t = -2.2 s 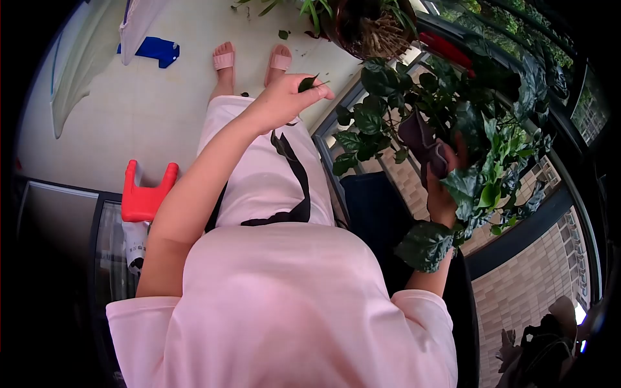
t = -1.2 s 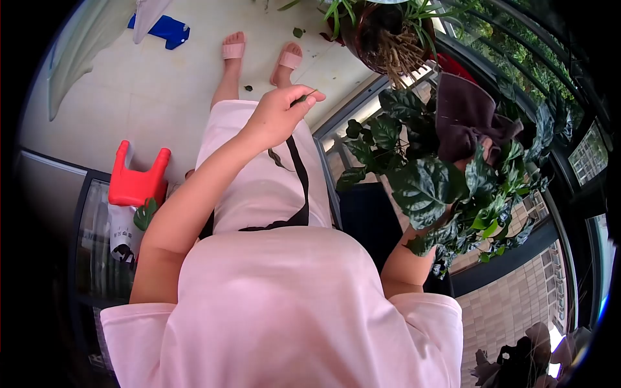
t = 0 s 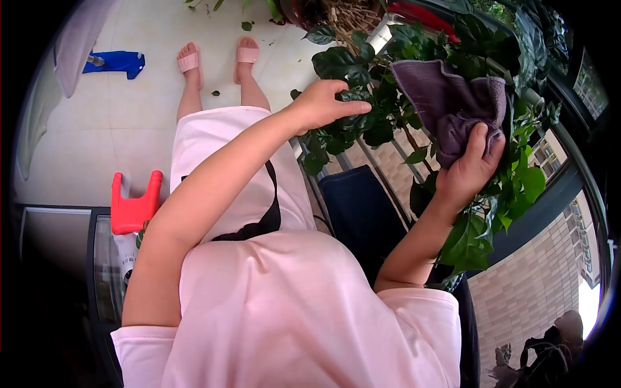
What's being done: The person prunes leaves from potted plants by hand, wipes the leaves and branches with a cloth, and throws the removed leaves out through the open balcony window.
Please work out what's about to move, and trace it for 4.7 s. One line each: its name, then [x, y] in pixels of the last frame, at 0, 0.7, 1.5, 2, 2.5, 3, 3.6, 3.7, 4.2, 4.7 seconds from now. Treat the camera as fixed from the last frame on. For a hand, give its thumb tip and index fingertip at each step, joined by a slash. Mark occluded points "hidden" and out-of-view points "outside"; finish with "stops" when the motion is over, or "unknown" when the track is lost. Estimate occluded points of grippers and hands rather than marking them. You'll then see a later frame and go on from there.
purple cloth: [456, 112] [360, 113] [381, 128] [369, 118] [421, 95] [423, 106] [348, 67] [347, 67] [364, 119] [413, 99]
left hand: [365, 104]/[354, 103] [352, 117]/[353, 118] [334, 114]/[340, 117] [325, 103]/[327, 115] [290, 61]/[297, 69] [361, 76]/[354, 78] [348, 75]/[351, 71] [345, 75]/[350, 71] [342, 74]/[345, 75] [343, 74]/[344, 75]
right hand: [481, 124]/[481, 121] [371, 132]/[380, 120] [381, 127]/[391, 113] [358, 119]/[359, 106] [436, 98]/[483, 91] [429, 108]/[460, 105] [356, 86]/[359, 66] [351, 86]/[353, 66] [371, 108]/[367, 102] [432, 95]/[449, 68]

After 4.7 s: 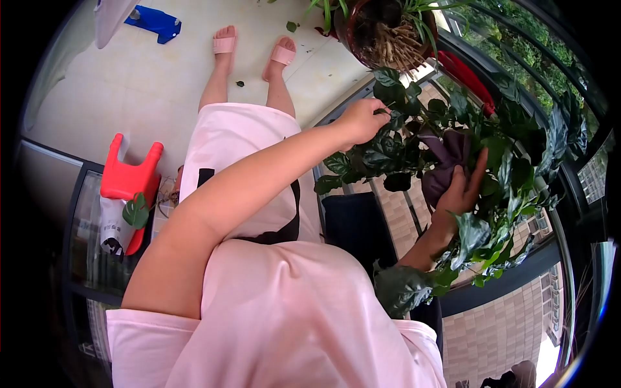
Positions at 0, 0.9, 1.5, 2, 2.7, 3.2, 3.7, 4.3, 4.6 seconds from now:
purple cloth: [444, 165] [403, 196] [463, 181] [451, 168] [395, 144] [397, 115] [390, 134] [395, 98] [393, 94]
left hand: [388, 119]/[387, 118] [416, 127]/[429, 117] [426, 86]/[424, 74] [408, 51]/[402, 49] [377, 73]/[384, 66] [378, 77]/[381, 71] [380, 74]/[384, 70] [377, 85]/[380, 78] [383, 76]/[384, 65]
right hand: [461, 168]/[482, 147] [418, 212]/[415, 187] [481, 204]/[505, 174] [477, 190]/[474, 166] [396, 160]/[410, 129] [400, 116]/[414, 96] [394, 135]/[399, 128] [398, 109]/[403, 88] [396, 105]/[405, 88]

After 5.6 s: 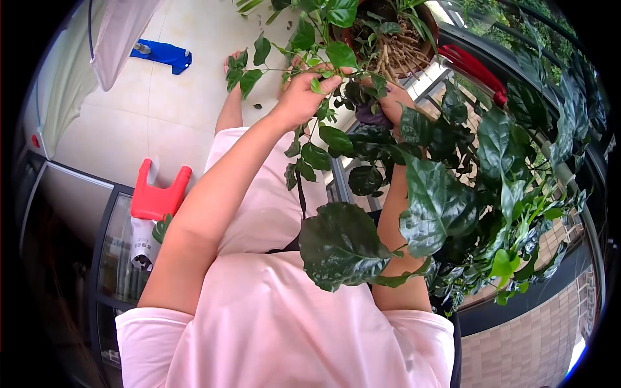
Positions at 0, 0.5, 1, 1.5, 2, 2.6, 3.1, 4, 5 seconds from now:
purple cloth: [373, 114] [380, 91] [379, 99] [375, 102] [396, 86] [469, 104] [445, 103] [221, 217] [279, 286]
bunch of small green leaves: hidden hidden hidden hidden hidden hidden hidden [180, 211] [103, 265]
left hand: [339, 76]/[348, 70] [341, 75]/[350, 72] [338, 80]/[343, 74] [327, 81]/[336, 75] [325, 83]/[333, 76] [350, 85]/[357, 78] [376, 94]/[377, 84] [133, 142]/[181, 105] [58, 237]/[42, 227]
right hand: [366, 89]/[362, 82] [368, 84]/[369, 83] [398, 133]/[395, 134] [395, 131]/[389, 130] [392, 86]/[383, 85] [504, 98]/[483, 78] [486, 112]/[472, 95] [192, 213]/[218, 198] [395, 310]/[260, 269]

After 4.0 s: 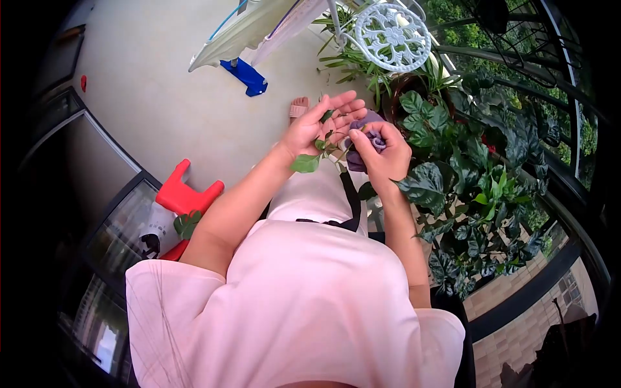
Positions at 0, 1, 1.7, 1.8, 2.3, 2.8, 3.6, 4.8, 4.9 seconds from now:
purple cloth: [366, 142] [402, 156] [333, 158] [307, 143] [199, 127] [196, 93] [179, 116] [146, 63] [140, 66]
bunch of small green leaves: [318, 146] [260, 138] [118, 199] [112, 199] [103, 182] [98, 186] [76, 163] hidden hidden
left hand: [325, 95]/[353, 95] [250, 92]/[271, 72] [97, 169]/[102, 181] [95, 171]/[98, 183] [97, 168]/[97, 171] [90, 173]/[92, 173] [71, 154]/[72, 157] unknown
right hand: [356, 133]/[366, 134] [445, 133]/[411, 129] [369, 129]/[333, 128] [348, 118]/[307, 114] [213, 88]/[191, 95] [197, 62]/[195, 69] [173, 98]/[185, 100] [145, 47]/[153, 50] [141, 51]/[149, 54]

